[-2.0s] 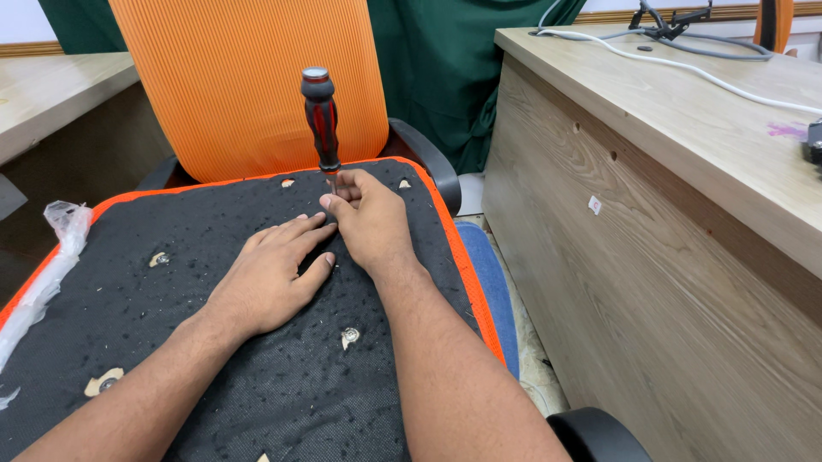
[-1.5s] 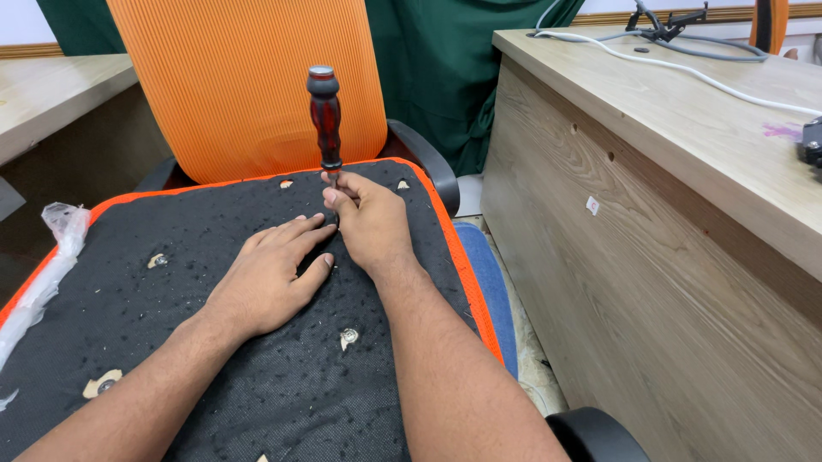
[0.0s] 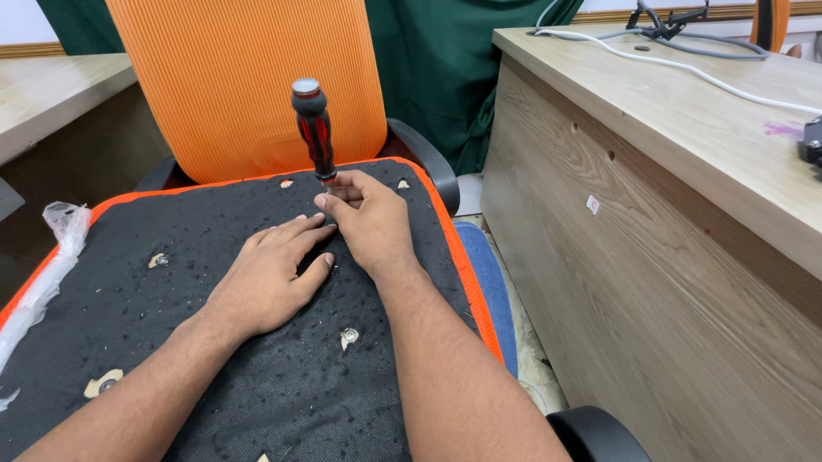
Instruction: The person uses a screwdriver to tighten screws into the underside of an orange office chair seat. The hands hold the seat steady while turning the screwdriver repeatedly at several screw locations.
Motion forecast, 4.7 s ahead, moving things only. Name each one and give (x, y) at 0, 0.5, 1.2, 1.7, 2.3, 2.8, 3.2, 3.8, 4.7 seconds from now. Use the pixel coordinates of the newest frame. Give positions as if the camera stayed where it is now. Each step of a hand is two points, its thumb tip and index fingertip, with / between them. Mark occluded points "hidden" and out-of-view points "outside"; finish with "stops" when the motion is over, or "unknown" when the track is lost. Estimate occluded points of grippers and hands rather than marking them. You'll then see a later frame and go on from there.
red and black screwdriver: (321, 153) (316, 152) (328, 149) (331, 146) (325, 145) (333, 144) (342, 142) (342, 144) (354, 150)
right hand: (323, 199)/(327, 185) (321, 194)/(332, 183) (326, 195)/(325, 186) (333, 194)/(332, 186) (331, 191)/(321, 182) (331, 190)/(322, 185) (335, 189)/(330, 181) (338, 191)/(333, 189) (341, 193)/(329, 180)

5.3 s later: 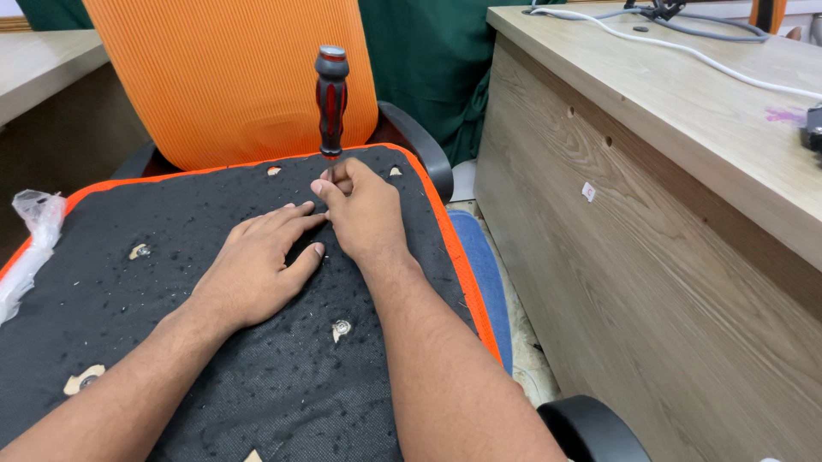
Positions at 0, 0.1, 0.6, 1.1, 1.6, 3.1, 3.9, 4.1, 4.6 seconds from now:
red and black screwdriver: (330, 130) (336, 132) (328, 135) (333, 135) (336, 133) (331, 128) (316, 135) (337, 134) (348, 138)
right hand: (322, 186)/(326, 186) (322, 185)/(323, 179) (317, 187)/(317, 185) (317, 186)/(324, 184) (321, 185)/(323, 183) (326, 182)/(325, 178) (318, 180)/(322, 171) (324, 177)/(320, 169) (334, 181)/(334, 164)

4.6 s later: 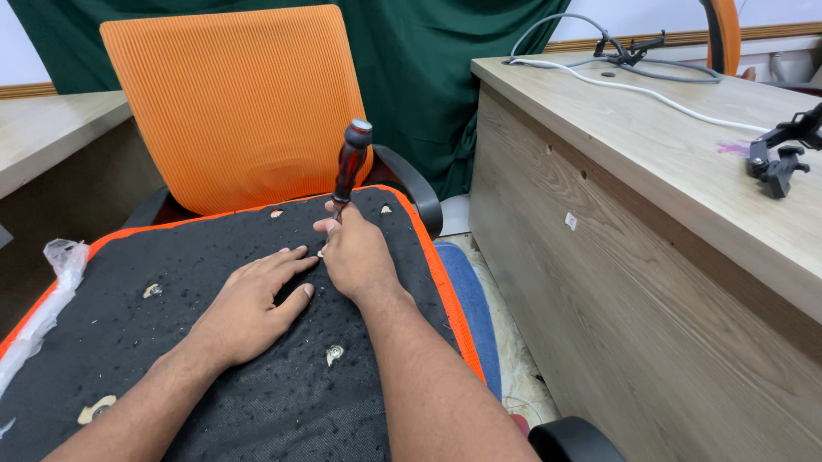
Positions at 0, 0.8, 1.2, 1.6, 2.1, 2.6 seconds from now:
red and black screwdriver: (344, 184) (335, 186) (320, 190) (322, 189) (319, 193) (334, 184)
right hand: (332, 223)/(332, 207) (322, 225)/(323, 221) (318, 232)/(321, 227) (317, 229)/(316, 223) (310, 233)/(309, 222) (314, 227)/(323, 228)

